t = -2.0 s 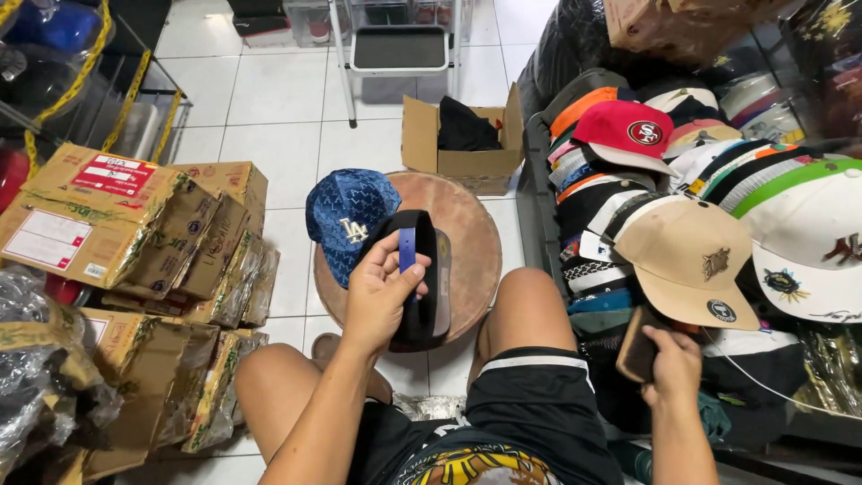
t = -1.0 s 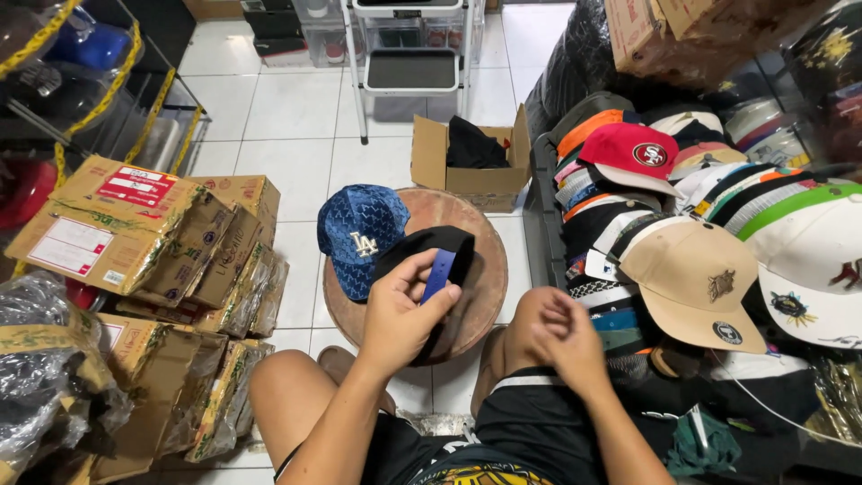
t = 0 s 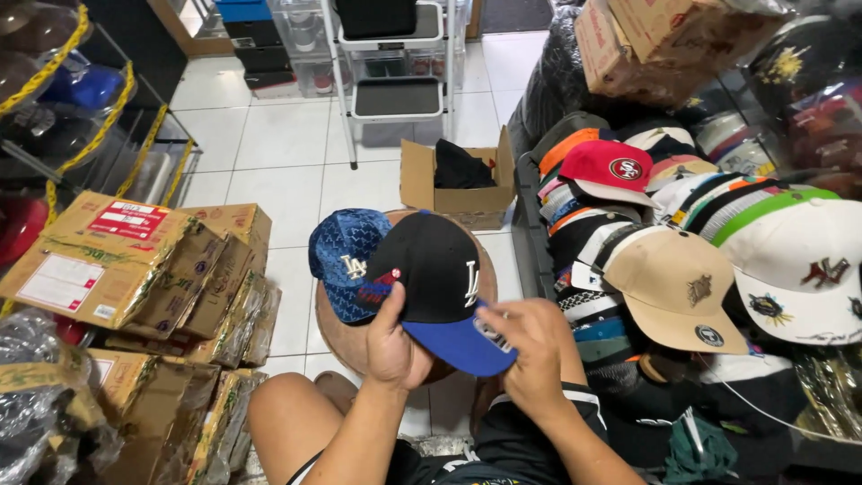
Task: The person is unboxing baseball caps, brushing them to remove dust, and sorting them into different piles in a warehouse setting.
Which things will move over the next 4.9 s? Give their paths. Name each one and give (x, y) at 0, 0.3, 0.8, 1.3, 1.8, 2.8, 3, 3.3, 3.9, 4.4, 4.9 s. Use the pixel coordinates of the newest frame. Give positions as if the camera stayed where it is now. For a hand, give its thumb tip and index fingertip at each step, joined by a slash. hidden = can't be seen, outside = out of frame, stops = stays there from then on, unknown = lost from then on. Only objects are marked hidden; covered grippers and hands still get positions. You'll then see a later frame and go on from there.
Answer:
black LA cap with blue brim: (434, 286) (479, 282) (697, 293) (686, 279) (653, 254) stops
red SF cap with gray brim: (609, 171) (609, 171) (609, 171) (609, 171) (609, 171) (680, 90) (699, 84) (663, 111) (684, 108) (652, 140) (649, 139)
left hand: (398, 287)/(428, 263) (428, 284)/(469, 260) (440, 331)/(428, 301) (438, 343)/(430, 315) (437, 349)/(427, 323) (433, 353)/(422, 329) stops
right hand: (483, 337)/(476, 313) (571, 353)/(514, 306) (733, 351)/(745, 345) (720, 336)/(821, 361) (620, 209)/(614, 214) (724, 138)/(716, 132) (748, 130)/(738, 126) (714, 146)/(704, 147) (742, 139)/(731, 138) (695, 159)/(694, 152) (678, 167)/(675, 164)

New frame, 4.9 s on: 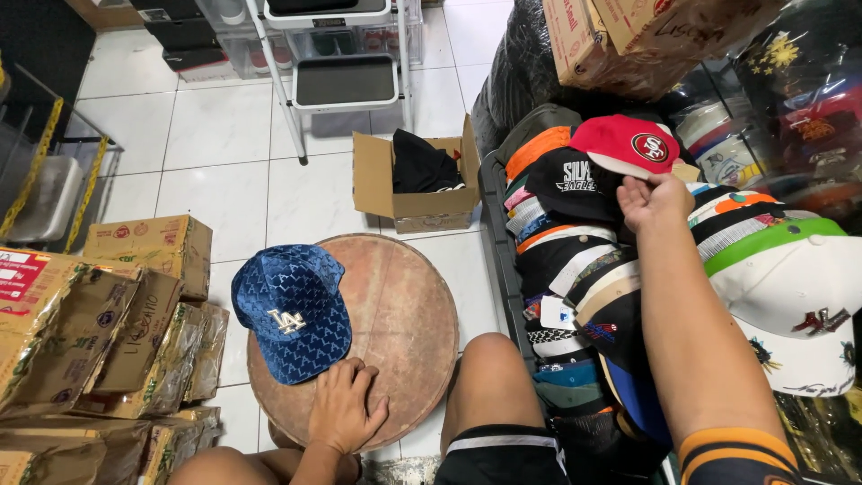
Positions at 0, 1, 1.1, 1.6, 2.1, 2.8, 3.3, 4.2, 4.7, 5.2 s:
blue patterned velvet LA cap: hidden hidden (550, 219) (550, 219) (550, 219) (550, 219) (550, 219) (554, 210) (560, 200) (580, 199)
red SF cap with gray brim: (625, 147) (617, 157) (639, 143) (714, 119) (667, 145) (662, 158) stops
black cap with Silver lettering: (570, 185) (558, 163) (574, 146) (633, 118) (608, 156) (621, 187) hidden hidden hidden hidden
left hand: (384, 397)/(372, 371) (386, 394)/(373, 367) (386, 394)/(373, 368) (385, 393)/(373, 365) (383, 392)/(371, 367) (384, 396)/(373, 370) (384, 396)/(373, 370) (384, 397)/(373, 371) (433, 387)/(427, 371) (585, 247)/(572, 236)
right hand: (655, 179)/(652, 174) (647, 193)/(656, 187) (680, 180)/(682, 169) (760, 167)/(759, 155) (702, 174)/(713, 160) (572, 216)/(573, 213) (583, 217)/(586, 211) (597, 194)/(604, 192) (595, 201)/(599, 197) (599, 207)/(607, 203)

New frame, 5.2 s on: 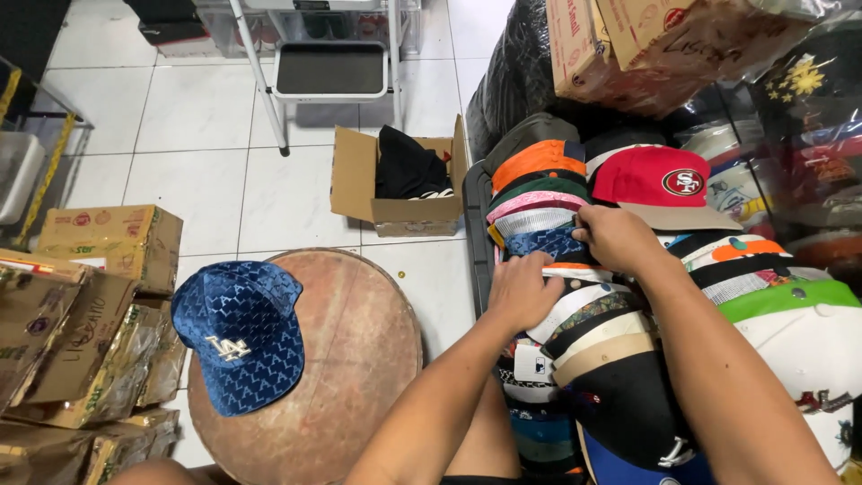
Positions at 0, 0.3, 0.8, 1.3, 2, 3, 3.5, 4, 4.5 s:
blue patterned velvet LA cap: (544, 242) (546, 238) (528, 242) (539, 233) (535, 232) (589, 216) (282, 363) (172, 414) outside
left hand: (559, 279)/(547, 263) (574, 279)/(549, 249) (566, 293)/(550, 289) (562, 296)/(551, 286) (550, 299)/(547, 287) (515, 271)/(520, 230) (335, 327)/(338, 301) (293, 369)/(325, 335) (260, 383)/(256, 376)
right hand: (578, 235)/(587, 230) (574, 235)/(582, 231) (556, 238)/(554, 227) (580, 223)/(585, 220) (578, 256)/(577, 217) (680, 228)/(674, 199) (413, 248)/(417, 212) (337, 379)/(288, 361) (369, 376)/(370, 360)

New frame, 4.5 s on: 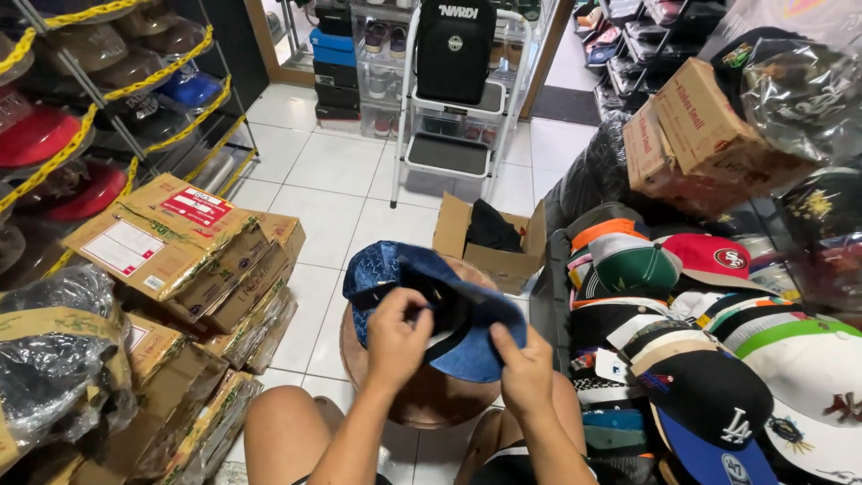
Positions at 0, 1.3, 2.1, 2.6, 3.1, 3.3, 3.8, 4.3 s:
blue patterned velvet LA cap: (461, 313) (481, 314) (485, 312) (473, 320) (461, 322) (459, 322) (456, 327) (455, 329)
left hand: (424, 313)/(426, 305) (405, 307)/(400, 300) (450, 329)/(449, 323) (467, 327)/(467, 306) (472, 332)/(465, 279) (477, 334)/(475, 286) (476, 332)/(474, 294) (476, 322)/(463, 296)
right hand: (497, 331)/(492, 325) (531, 332)/(519, 318) (529, 336)/(519, 320) (518, 342)/(507, 328) (510, 339)/(508, 329) (509, 342)/(506, 330) (507, 345)/(506, 332) (501, 348)/(500, 339)

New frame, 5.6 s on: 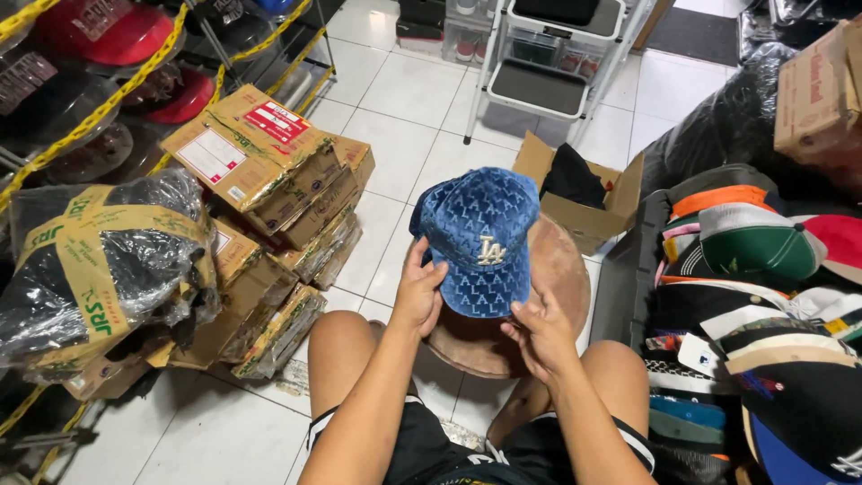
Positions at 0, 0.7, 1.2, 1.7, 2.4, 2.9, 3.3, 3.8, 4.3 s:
blue patterned velvet LA cap: (481, 240) (460, 240) (466, 252) (462, 255) (469, 273) (555, 241) (823, 234) (791, 247) (813, 236)
left hand: (442, 264)/(429, 237) (458, 283)/(431, 254) (451, 263)/(425, 262) (417, 253)/(426, 264) (422, 265)/(446, 263) (473, 283)/(461, 265) (482, 313)/(459, 278) stops
right hand: (518, 305)/(534, 281) (483, 279)/(487, 271) (493, 281)/(505, 279) (480, 283)/(496, 281) (519, 303)/(500, 297) (587, 278)/(584, 270) (860, 295)/(860, 283) (830, 298)/(834, 294) (745, 240)/(817, 215)

